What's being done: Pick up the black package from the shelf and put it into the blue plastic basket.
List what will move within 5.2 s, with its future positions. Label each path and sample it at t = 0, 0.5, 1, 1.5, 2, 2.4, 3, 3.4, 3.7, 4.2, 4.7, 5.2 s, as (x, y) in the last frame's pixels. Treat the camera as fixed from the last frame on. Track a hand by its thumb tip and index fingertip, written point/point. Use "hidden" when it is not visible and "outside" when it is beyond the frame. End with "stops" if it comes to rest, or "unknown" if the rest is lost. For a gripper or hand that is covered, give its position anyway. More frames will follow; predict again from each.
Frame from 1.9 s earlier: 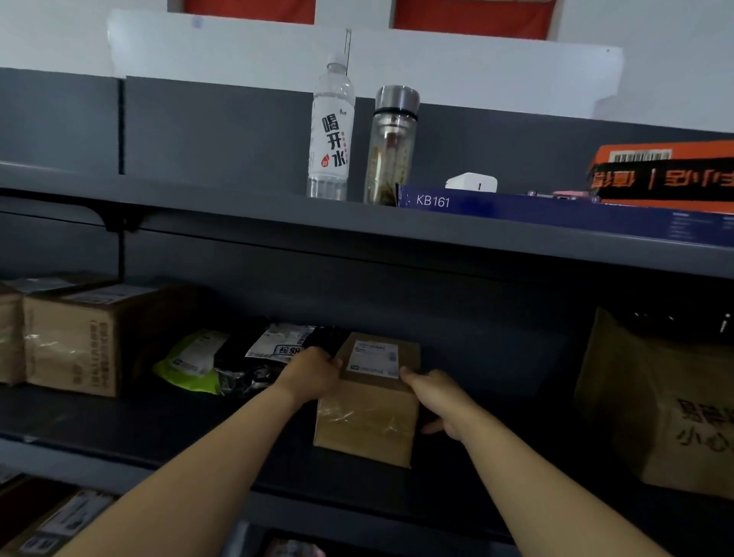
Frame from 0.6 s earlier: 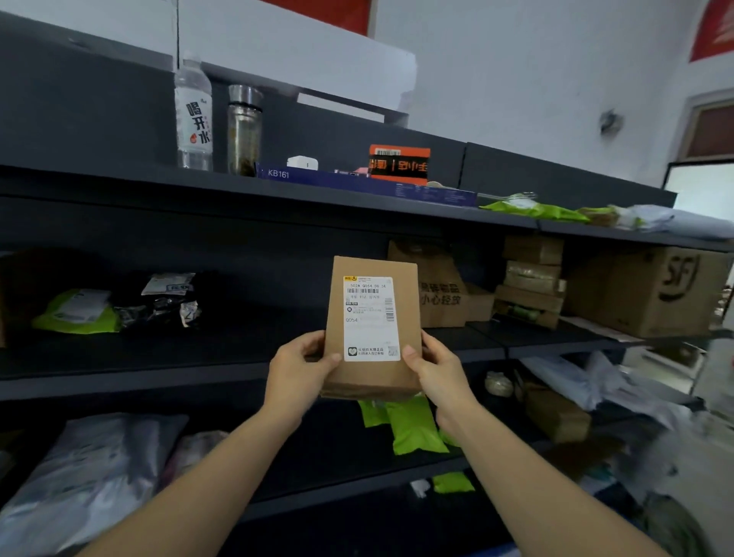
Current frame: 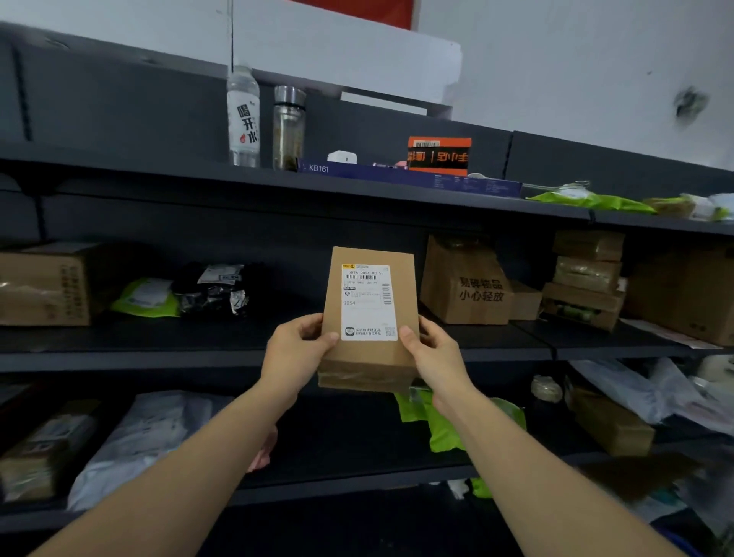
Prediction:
plain brown cardboard box: (369, 317) (310, 299) (296, 301) stops
black plastic package: (213, 289) (213, 289) (213, 289) (219, 287) (203, 269) (205, 281) (257, 405) outside outside outside outside outside
left hand: (335, 334)/(330, 313) (277, 295)/(277, 289) (270, 284)/(264, 280) (211, 285)/(189, 280) (185, 282)/(170, 266) (167, 290)/(163, 279) (209, 435)/(201, 411) outside outside outside outside outside
right hand: (403, 326)/(417, 311) (322, 297)/(337, 287) (308, 277)/(318, 280) (227, 280)/(247, 268) (229, 277)/(243, 263) (241, 292)/(253, 271) (304, 435)/(317, 395) outside outside outside outside outside

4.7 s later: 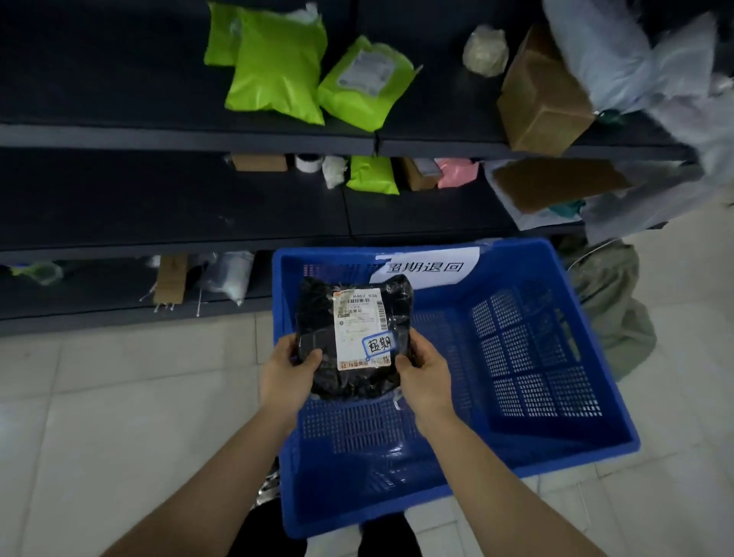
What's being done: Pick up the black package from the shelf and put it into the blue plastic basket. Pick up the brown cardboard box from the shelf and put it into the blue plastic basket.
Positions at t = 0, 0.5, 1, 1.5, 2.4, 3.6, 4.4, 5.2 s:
black plastic package: (353, 336) (359, 341) (333, 342) (324, 338) (348, 323) hidden hidden hidden
left hand: (315, 349)/(310, 339) (332, 351)/(327, 353) (310, 357)/(306, 349) (309, 359)/(296, 343) (323, 311)/(315, 285) unknown
right hand: (398, 357)/(397, 329) (389, 347)/(387, 343) (355, 348)/(356, 339) (339, 351)/(340, 335) (362, 300)/(357, 275) unknown

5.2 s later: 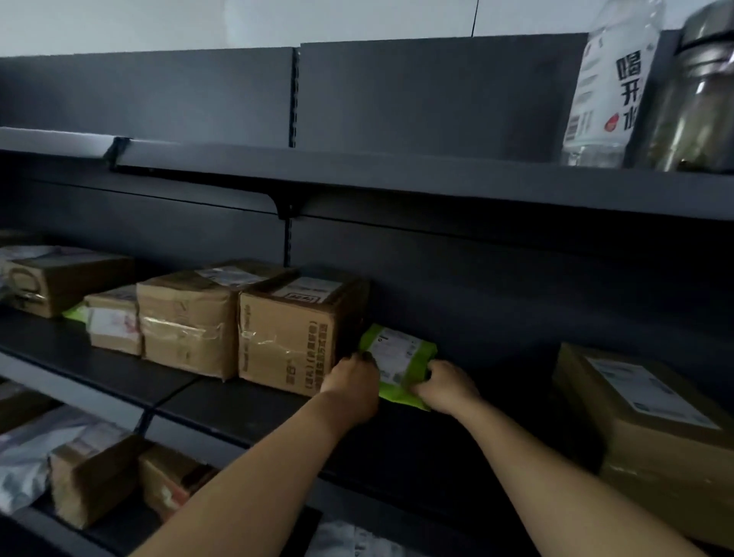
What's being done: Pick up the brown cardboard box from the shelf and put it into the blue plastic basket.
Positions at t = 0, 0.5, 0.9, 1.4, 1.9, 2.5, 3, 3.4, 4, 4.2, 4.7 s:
lime green mailer bag: (397, 363) (411, 349) (429, 356) (418, 394) (427, 384) stops
printed cardboard box with blue sticker: (300, 332) (300, 332) (300, 332) (300, 332) (298, 331) (315, 317) (324, 408) outside hidden hidden hidden
left hand: (368, 386)/(364, 362) (378, 365)/(381, 337) (402, 375)/(403, 340) (330, 292)/(341, 290) (265, 290)/(250, 299) (239, 354)/(230, 308) (164, 534)/(181, 427) unknown
right hand: (407, 382)/(418, 381) (440, 373)/(441, 372) (464, 379)/(467, 378) (391, 333)/(401, 338) (317, 301)/(316, 309) (318, 383)/(352, 347) outside/(385, 512) unknown

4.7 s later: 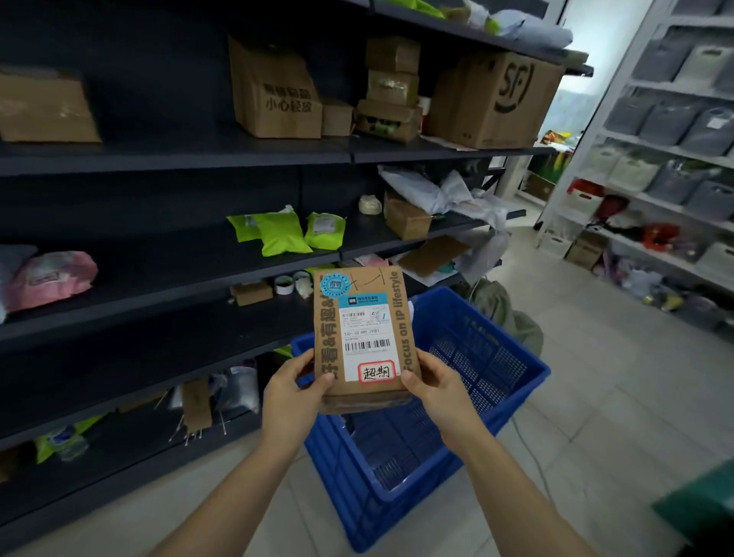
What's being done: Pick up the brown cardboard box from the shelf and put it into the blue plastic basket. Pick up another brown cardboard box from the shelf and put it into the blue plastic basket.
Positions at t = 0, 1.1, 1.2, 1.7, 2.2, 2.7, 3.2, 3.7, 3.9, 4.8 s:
printed cardboard box with blue sticker: (364, 336) (407, 321) (407, 328) (383, 375) (366, 396) (365, 391) (367, 393) (367, 393) (367, 393) hidden
left hand: (330, 374)/(317, 344) (402, 344)/(391, 334) (402, 348)/(393, 341) (377, 394)/(368, 389) (362, 412)/(361, 412) (362, 414)/(355, 411) (365, 385)/(357, 380) (363, 337)/(354, 328) (362, 319)/(353, 311) (15, 327)/outside
right hand: (402, 372)/(401, 345) (433, 336)/(427, 324) (432, 340)/(426, 329) (401, 381)/(396, 376) (382, 405)/(380, 402) (384, 397)/(382, 391) (389, 368)/(383, 362) (388, 317)/(375, 305) (388, 300)/(374, 286) (144, 265)/(114, 230)

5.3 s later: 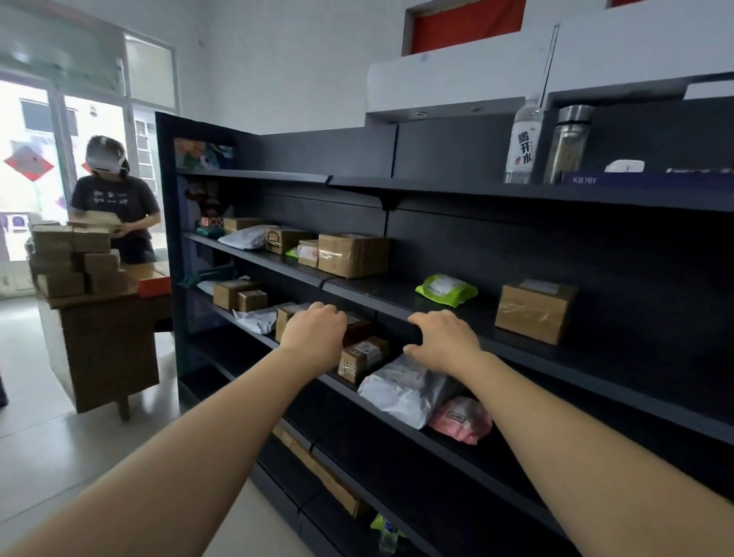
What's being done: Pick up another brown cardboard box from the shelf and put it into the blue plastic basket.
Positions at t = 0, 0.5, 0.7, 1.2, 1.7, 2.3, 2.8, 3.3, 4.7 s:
left hand: (339, 335)/(341, 325) (327, 277)/(326, 266) (317, 264)/(319, 255) (321, 242)/(321, 237) (332, 230)/(331, 232) (334, 239)/(338, 236) (348, 234)/(351, 237) (308, 241)/(310, 245) (293, 264)/(303, 252)
right hand: (402, 344)/(409, 316) (365, 280)/(371, 262) (355, 267)/(362, 252) (350, 246)/(362, 242) (353, 237)/(364, 241) (360, 238)/(373, 235) (376, 233)/(389, 232) (318, 237)/(325, 243) (305, 271)/(319, 256)

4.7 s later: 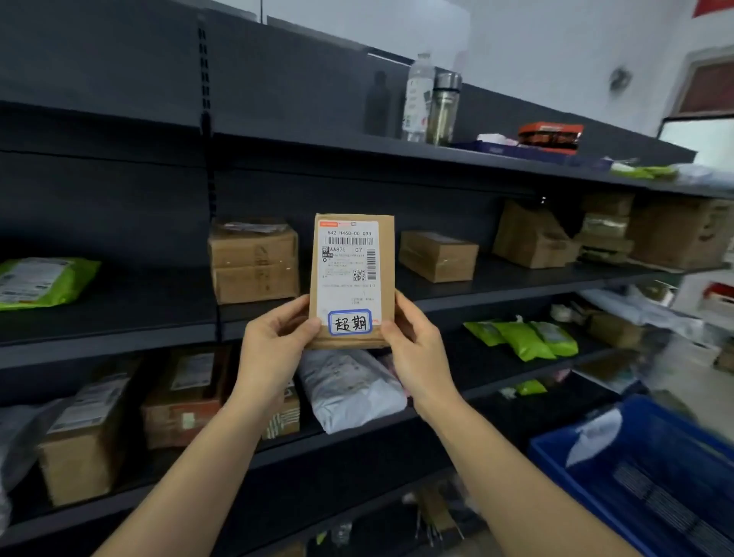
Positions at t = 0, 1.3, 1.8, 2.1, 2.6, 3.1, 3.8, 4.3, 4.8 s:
small cardboard box with white label: (352, 280) outside outside outside (731, 395) (683, 415) (618, 486) (594, 505) (587, 503)
left hand: (318, 321)/(312, 289) (711, 393)/(695, 369) outside outside (733, 413)/(714, 404) (693, 433)/(676, 428) (627, 502)/(617, 498) (617, 528)/(595, 518) (620, 539)/(595, 518)
right hand: (381, 320)/(384, 285) outside outside outside outside (706, 424)/(694, 419) (634, 495)/(626, 492) (609, 515)/(601, 510) (605, 519)/(597, 514)

